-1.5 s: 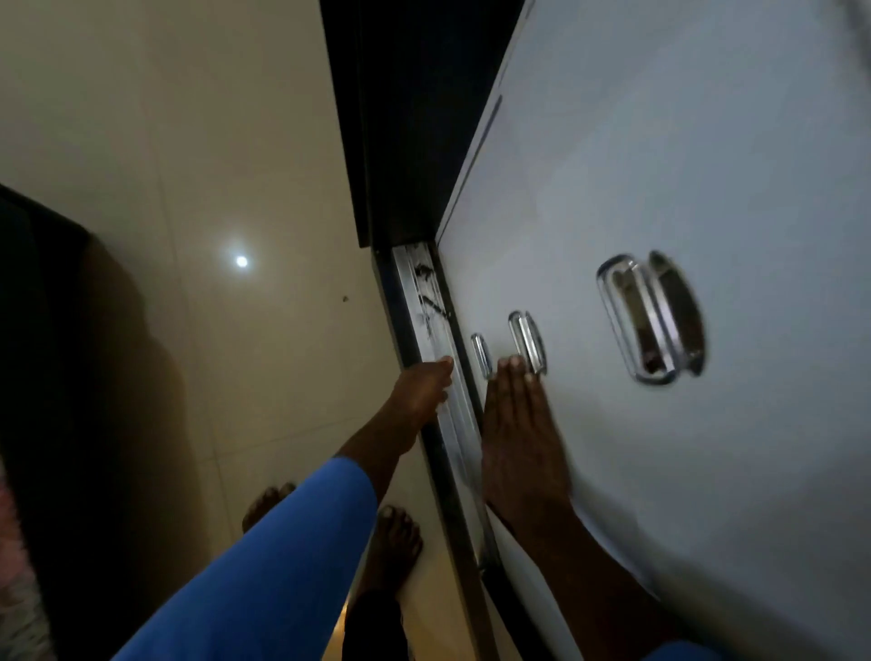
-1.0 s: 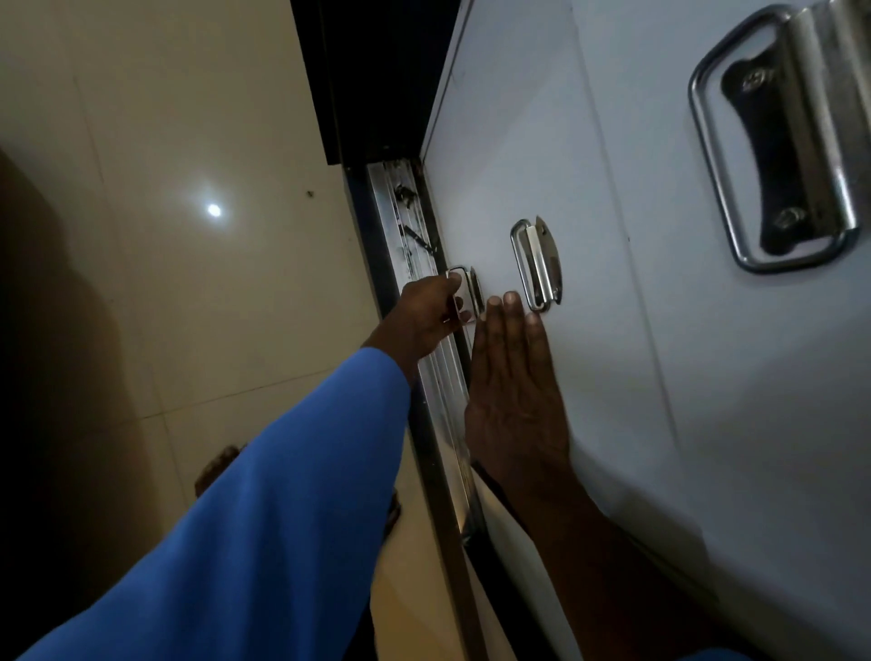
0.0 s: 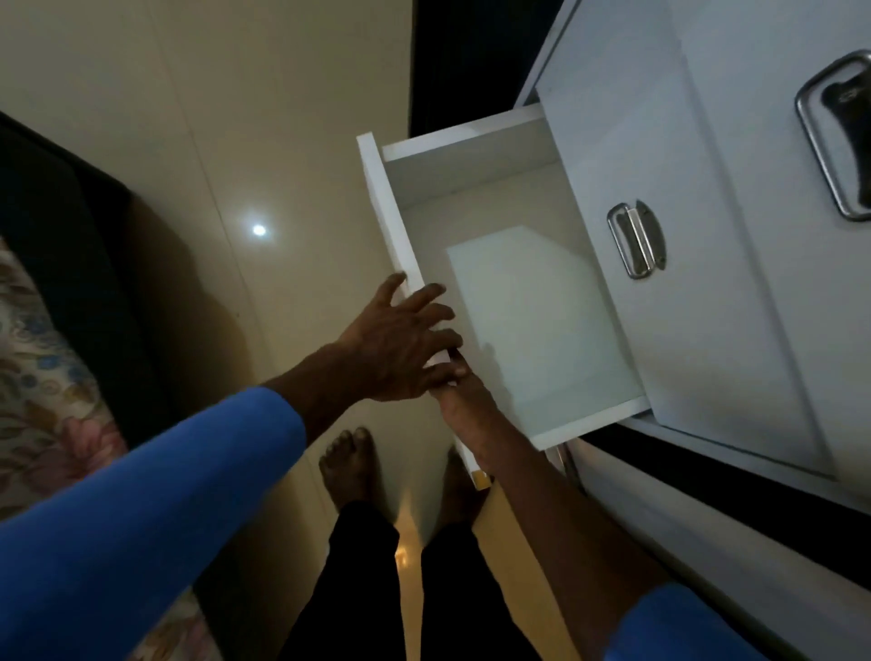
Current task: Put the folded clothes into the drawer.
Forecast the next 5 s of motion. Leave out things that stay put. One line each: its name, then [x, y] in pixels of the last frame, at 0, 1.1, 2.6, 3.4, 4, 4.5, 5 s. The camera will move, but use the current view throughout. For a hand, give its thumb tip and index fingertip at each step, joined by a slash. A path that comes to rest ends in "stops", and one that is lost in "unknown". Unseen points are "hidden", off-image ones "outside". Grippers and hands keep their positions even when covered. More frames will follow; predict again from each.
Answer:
white drawer with metal handle: [501, 297] [435, 337] stops

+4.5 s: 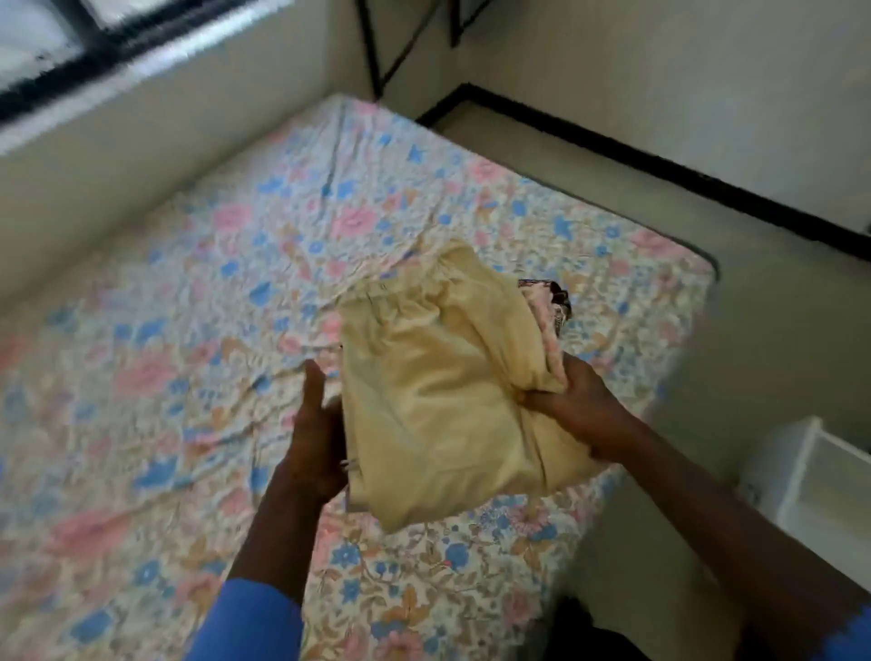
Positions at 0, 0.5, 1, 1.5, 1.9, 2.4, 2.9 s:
white drawer with metal handle: [821, 493] [821, 493] [821, 493] [821, 493] [821, 493] outside outside
stack of folded clothes with cream shorts on top: [449, 388] outside outside [861, 564] outside outside hidden
left hand: [348, 355]/[401, 386] outside/[868, 438] outside [868, 530]/outside [851, 500]/[868, 476] outside/[844, 514] outside
right hand: [508, 393]/[520, 363] outside outside [805, 571]/[810, 577] [813, 542]/[830, 537] unknown

